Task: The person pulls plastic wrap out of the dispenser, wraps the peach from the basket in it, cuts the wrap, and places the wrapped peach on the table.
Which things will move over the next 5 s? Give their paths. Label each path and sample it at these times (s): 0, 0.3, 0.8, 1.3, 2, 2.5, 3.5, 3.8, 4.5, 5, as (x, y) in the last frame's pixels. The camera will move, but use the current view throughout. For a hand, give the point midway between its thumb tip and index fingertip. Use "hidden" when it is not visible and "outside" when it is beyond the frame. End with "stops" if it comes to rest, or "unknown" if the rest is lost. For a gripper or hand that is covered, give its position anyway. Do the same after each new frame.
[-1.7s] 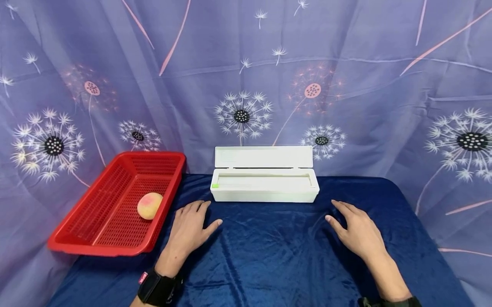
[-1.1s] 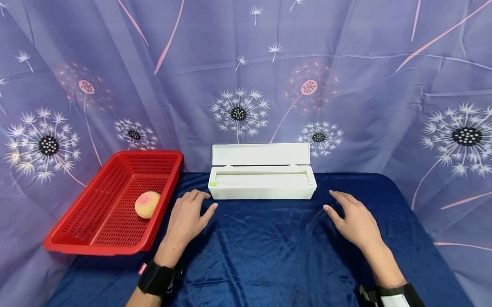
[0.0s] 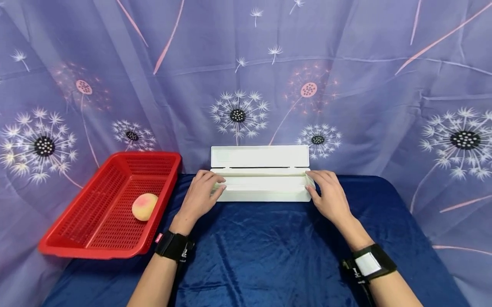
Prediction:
left hand: (228, 185) (227, 187) (226, 186) (226, 183) (225, 181) (224, 180) (223, 177) (222, 177) stops

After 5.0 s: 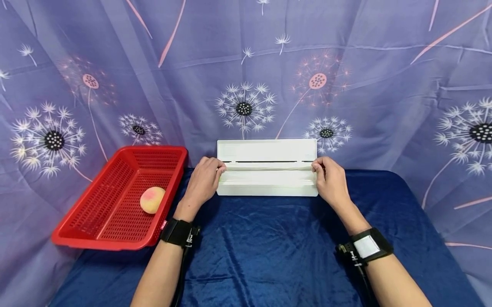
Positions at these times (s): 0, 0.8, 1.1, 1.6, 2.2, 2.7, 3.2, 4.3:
left hand: (227, 168) (226, 166) (226, 165) (226, 163) (226, 162) (225, 161) (224, 159) (224, 156)
right hand: (317, 165) (318, 162) (318, 161) (318, 161) (320, 159) (320, 157) (321, 155) (323, 153)

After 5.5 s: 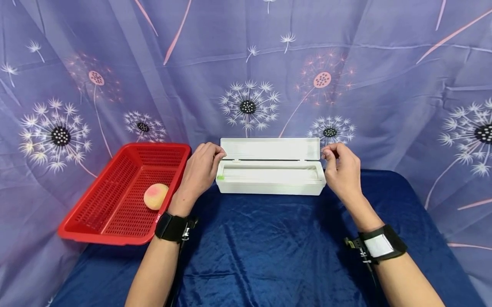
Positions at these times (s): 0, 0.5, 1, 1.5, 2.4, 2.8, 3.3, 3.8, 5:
right hand: (329, 150) (330, 147) (331, 147) (331, 146) (333, 145) (334, 145) (336, 144) stops

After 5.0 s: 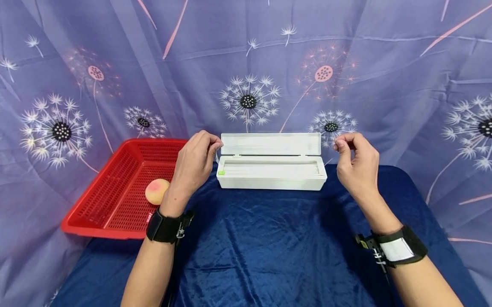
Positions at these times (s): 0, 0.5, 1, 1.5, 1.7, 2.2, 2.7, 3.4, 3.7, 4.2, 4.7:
left hand: (223, 143) (222, 144) (220, 143) (219, 143) (218, 143) (218, 143) (217, 144) (215, 144) (215, 144) (214, 145) (211, 147)
right hand: (341, 139) (342, 139) (343, 139) (345, 139) (345, 139) (347, 138) (349, 139) (353, 138) (354, 138) (355, 139) (358, 140)

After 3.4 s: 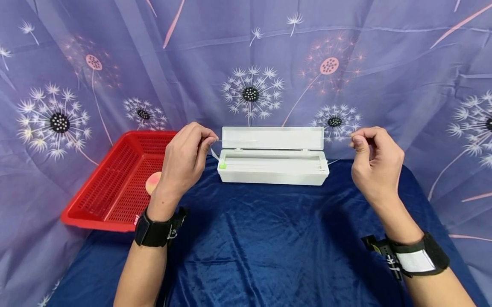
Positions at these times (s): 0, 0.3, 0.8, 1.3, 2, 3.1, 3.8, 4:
left hand: (218, 138) (217, 138) (216, 139) (213, 141) (211, 141) (208, 137) stops
right hand: (359, 134) (360, 134) (362, 134) (365, 136) (367, 136) (370, 134) (373, 131) (376, 130)

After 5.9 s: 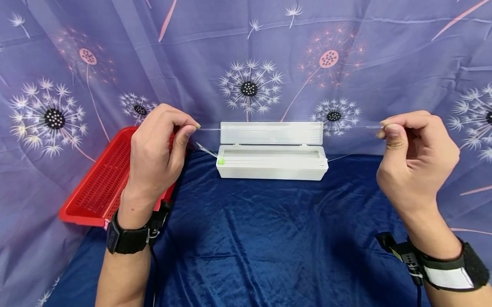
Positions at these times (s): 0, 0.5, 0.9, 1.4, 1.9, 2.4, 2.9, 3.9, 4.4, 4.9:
clear plastic wrap: (283, 141) (283, 140) (284, 139) (285, 139) (286, 139) (286, 139) (288, 140) (289, 146) (291, 167) (290, 175)
left hand: (197, 125) (194, 124) (192, 123) (191, 124) (190, 122) (186, 120) (183, 122) (176, 132) (178, 159) (188, 169)
right hand: (392, 118) (396, 118) (401, 118) (406, 116) (414, 115) (419, 115) (425, 118) (440, 128) unknown

